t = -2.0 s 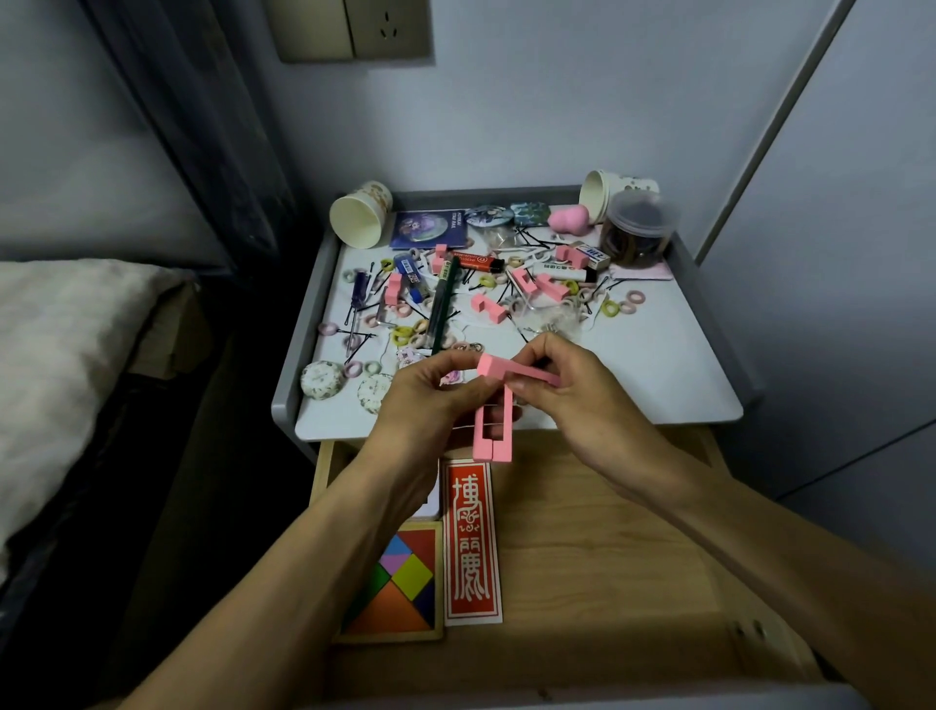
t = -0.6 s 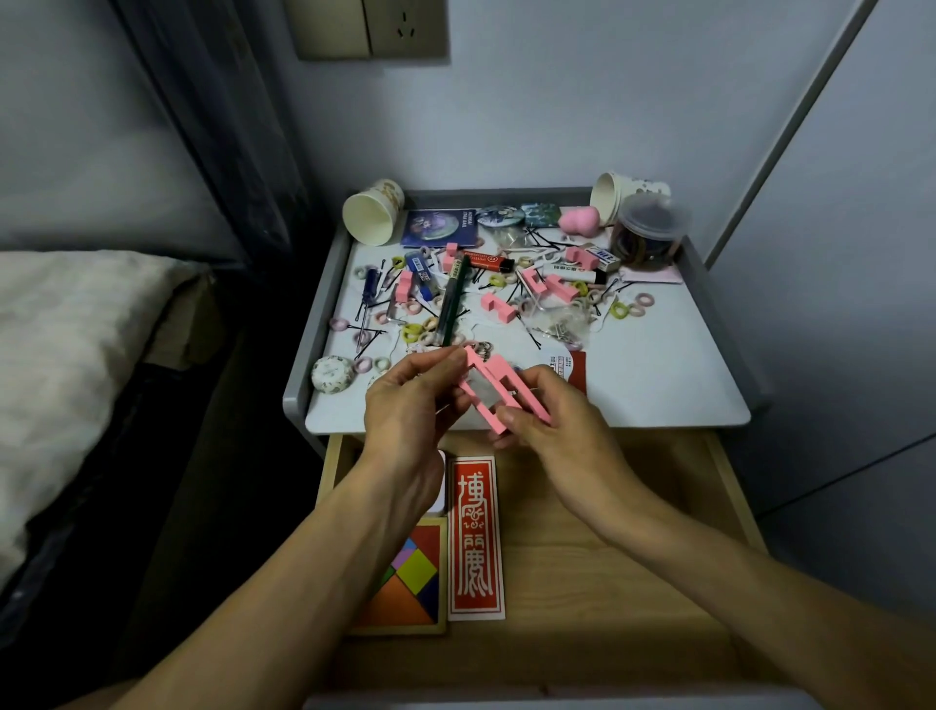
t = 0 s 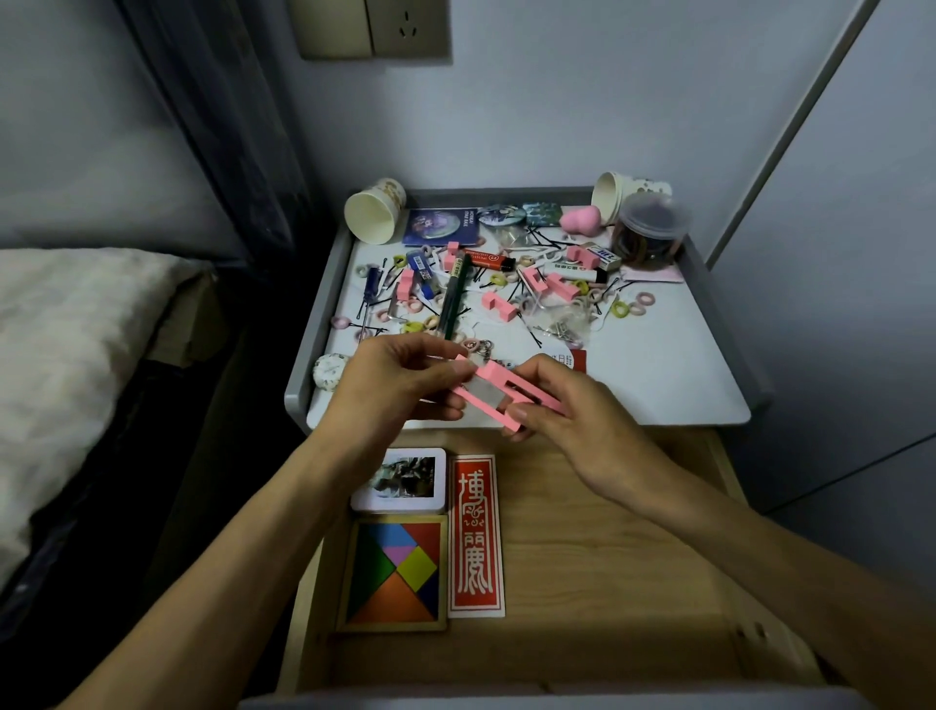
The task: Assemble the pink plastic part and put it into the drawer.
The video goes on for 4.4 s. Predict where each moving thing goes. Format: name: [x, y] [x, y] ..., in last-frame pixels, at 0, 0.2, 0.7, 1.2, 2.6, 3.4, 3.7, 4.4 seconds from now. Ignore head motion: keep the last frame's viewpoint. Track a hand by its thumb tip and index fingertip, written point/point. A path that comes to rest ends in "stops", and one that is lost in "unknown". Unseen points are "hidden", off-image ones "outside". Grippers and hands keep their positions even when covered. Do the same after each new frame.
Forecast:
long pink plastic frame: [505, 392] [506, 397] [508, 398] [506, 401] [502, 382] [496, 383] [485, 385] [442, 576]
left hand: [462, 368]/[468, 364] [462, 375]/[463, 373] [466, 382]/[470, 374] [482, 390]/[489, 380] [469, 380]/[476, 372] [464, 370]/[471, 370] [451, 369]/[460, 373] [345, 454]/[328, 442]
right hand: [507, 406]/[495, 393] [508, 409]/[497, 396] [510, 410]/[498, 397] [505, 396]/[487, 374] [503, 428]/[516, 361] [503, 425]/[515, 355] [500, 427]/[509, 360] [463, 610]/[449, 546]

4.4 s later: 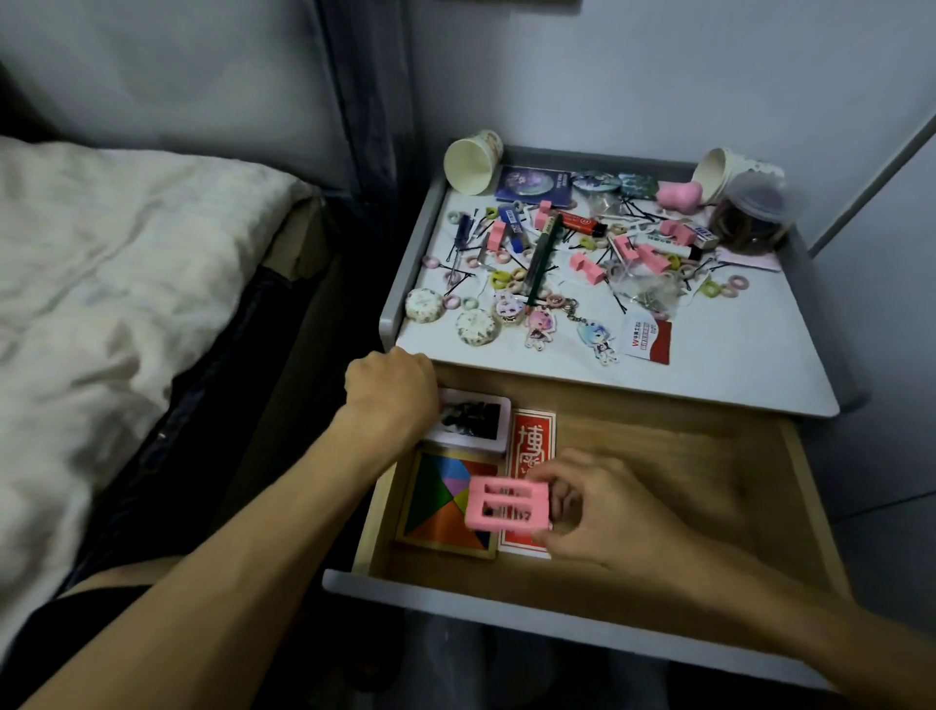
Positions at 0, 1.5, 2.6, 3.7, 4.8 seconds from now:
long pink plastic frame: [507, 505] [417, 570] hidden hidden [442, 560]
small pink U-shaped piece: [496, 236] [496, 236] hidden [566, 249] [598, 324]
small pink U-shaped piece: [586, 268] [586, 268] [595, 233] hidden [630, 313]
small pink notched piece: [652, 258] [652, 258] hidden [674, 222] [663, 327]
left hand: [425, 383]/[408, 371] [404, 390]/[405, 377] [503, 226]/[494, 224] [562, 272]/[565, 275] [602, 326]/[614, 303]
right hand: [525, 538]/[517, 480] [446, 559]/[409, 537] [613, 236]/[604, 230] [666, 220]/[672, 237] [640, 300]/[611, 307]

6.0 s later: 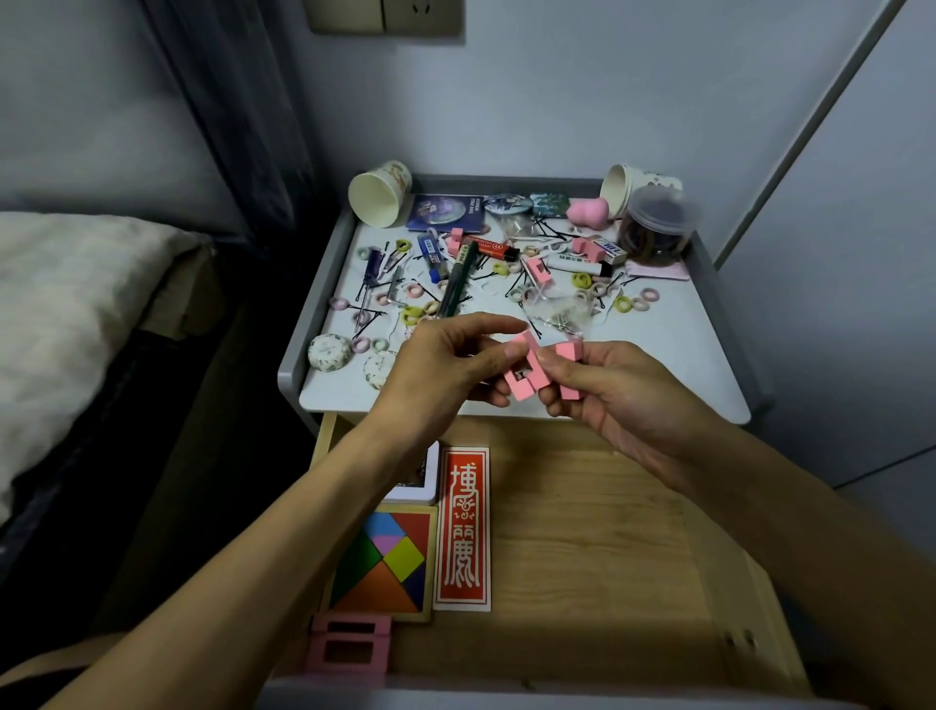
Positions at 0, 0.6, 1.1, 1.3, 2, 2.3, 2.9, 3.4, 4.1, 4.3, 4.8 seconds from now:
small pink U-shaped piece: [516, 381] [503, 363] [495, 371] [493, 375] [507, 403] [504, 401] [479, 391] [467, 402] [410, 446] [405, 481] [395, 661]
small pink U-shaped piece: [534, 365] [523, 363] [518, 375] [513, 380] [533, 410] [529, 408] [507, 398] [495, 409] [440, 453] [437, 485] [420, 658]
small pink notched piece: [569, 370] [554, 361] [551, 363] [554, 359] [523, 369] [523, 366] [501, 361] [487, 374] [435, 414] [431, 448] [410, 632]
left hand: [511, 350]/[520, 332] [500, 343]/[504, 344] [493, 361]/[498, 344] [498, 366]/[496, 355] [515, 387]/[519, 375] [509, 386]/[515, 374] [488, 378]/[492, 372] [475, 393]/[474, 388] [435, 414]/[438, 411] [397, 410]/[388, 433] [315, 453]/[317, 442]
right hand: [539, 354]/[517, 363] [526, 369]/[514, 348] [527, 370]/[507, 350] [530, 365]/[519, 345] [528, 357]/[524, 341] [521, 366]/[519, 354] [506, 422]/[506, 344] [492, 428]/[493, 360] [451, 455]/[452, 383] [454, 486]/[451, 414] [442, 624]/[415, 596]

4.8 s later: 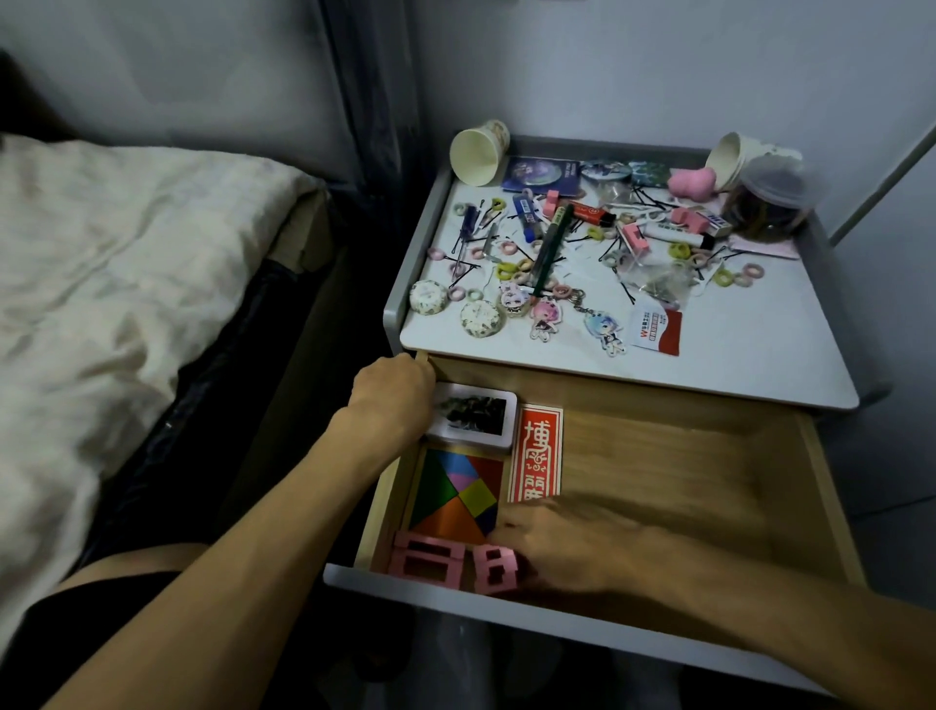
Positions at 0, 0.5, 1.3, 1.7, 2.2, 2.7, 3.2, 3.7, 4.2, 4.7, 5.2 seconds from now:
small pink U-shaped piece: [551, 203] [551, 203] [551, 203] [558, 197] [564, 189] [572, 180] [584, 202] [592, 273] [572, 306] [580, 299] [593, 316]
small pink U-shaped piece: [633, 239] [633, 239] [633, 239] [631, 231] [633, 228] [679, 214] [673, 217] [662, 262] [646, 309] [631, 301] [627, 292]
small pink notched piece: [689, 220] [689, 220] [689, 220] hidden hidden hidden hidden [709, 261] [687, 311] [668, 313] [675, 310]
left hand: [409, 389]/[409, 381] [413, 391]/[414, 380] [523, 277]/[507, 289] [542, 183]/[558, 176] [556, 196]/[551, 188] [566, 181]/[565, 187] [583, 215]/[585, 215] [592, 293]/[623, 288] [578, 309]/[622, 294] [583, 275]/[611, 296] [598, 286]/[603, 284]
right hand: [514, 560]/[488, 533] [498, 558]/[482, 537] [603, 310]/[594, 300] [633, 240]/[630, 236] [629, 231]/[627, 222] [703, 214]/[701, 191] [706, 213]/[693, 197] [663, 252]/[650, 251] [644, 302]/[628, 294] [626, 305]/[614, 301] [632, 307]/[626, 291]

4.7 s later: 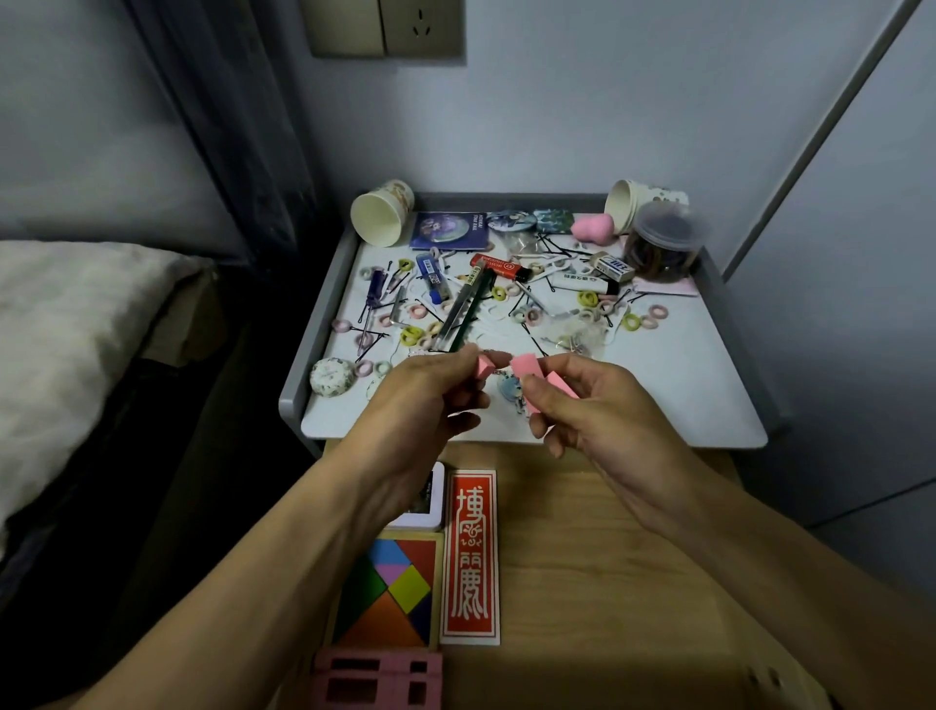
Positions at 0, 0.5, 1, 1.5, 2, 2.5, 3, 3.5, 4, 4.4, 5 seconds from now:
small pink U-shaped piece: [484, 367] [498, 385] [508, 392] [508, 387] [510, 395] [497, 395] [501, 414] [506, 428] [502, 426] [501, 425] [485, 410]
small pink U-shaped piece: [526, 375] [520, 366] [524, 376] [526, 376] [525, 384] [521, 400] [523, 422] [529, 436] [523, 439] [522, 439] [510, 422]
small pink notched piece: [562, 386] [567, 384] [564, 389] [568, 389] [568, 391] [594, 370] [567, 380] [536, 386] [518, 395] [519, 399] [507, 389]
left hand: [476, 350]/[510, 366] [491, 362]/[499, 356] [503, 357]/[519, 375] [495, 364]/[511, 371] [492, 377]/[505, 369] [490, 380]/[497, 375] [500, 399]/[503, 393] [512, 406]/[516, 387] [503, 408]/[512, 396] [503, 407]/[510, 398] [487, 403]/[493, 392]
right hand: [520, 381]/[510, 376] [526, 382]/[519, 365] [521, 385]/[514, 360] [527, 387]/[519, 355] [525, 390]/[516, 360] [563, 350]/[555, 355] [551, 384]/[531, 362] [517, 393]/[520, 368] [506, 410]/[525, 375] [511, 407]/[508, 374] [497, 447]/[504, 361]

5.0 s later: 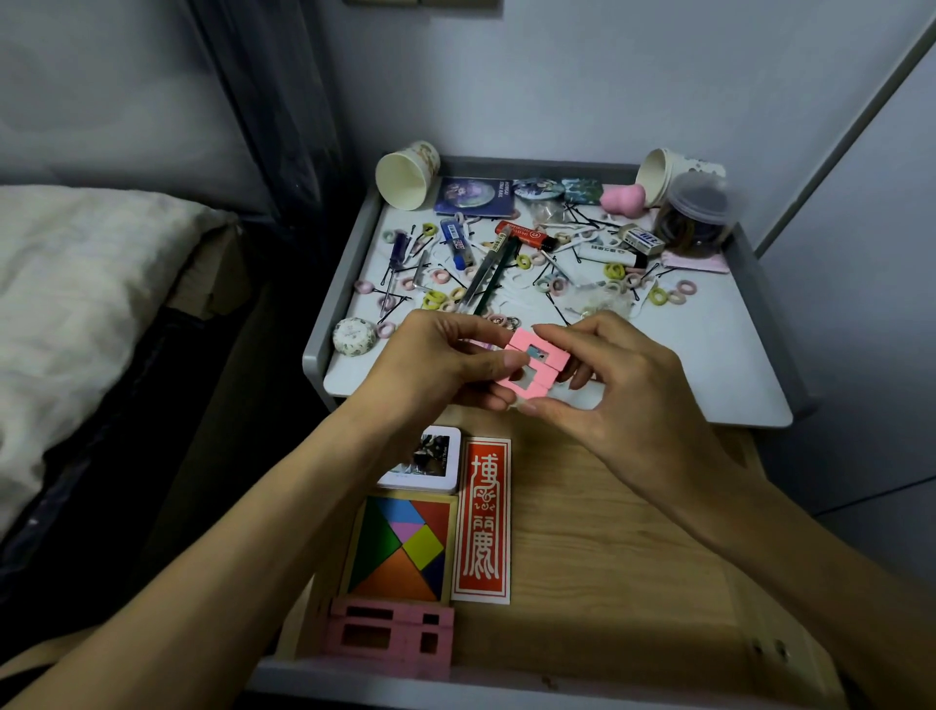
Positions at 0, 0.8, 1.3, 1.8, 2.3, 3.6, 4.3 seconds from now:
small pink U-shaped piece: [513, 370] [505, 372] [451, 463] [341, 645] [344, 642] [311, 645] [319, 644]
small pink U-shaped piece: [540, 382] [533, 383] [483, 468] [371, 639] [374, 635] [341, 646] [347, 648]
small pink notched piece: [540, 348] [530, 348] [477, 433] [357, 612] [360, 610] [337, 615] [339, 617]
left hand: [515, 363]/[521, 355] [508, 363]/[511, 359] [449, 423]/[447, 436] [335, 448]/[339, 452] [331, 446]/[336, 442] [336, 445]/[339, 432] [416, 344]/[414, 350]
right hand: [523, 409]/[534, 323] [523, 405]/[532, 329] [477, 491]/[472, 417] [369, 627]/[360, 603] [397, 609]/[351, 574] [362, 614]/[348, 583] [496, 358]/[477, 349]

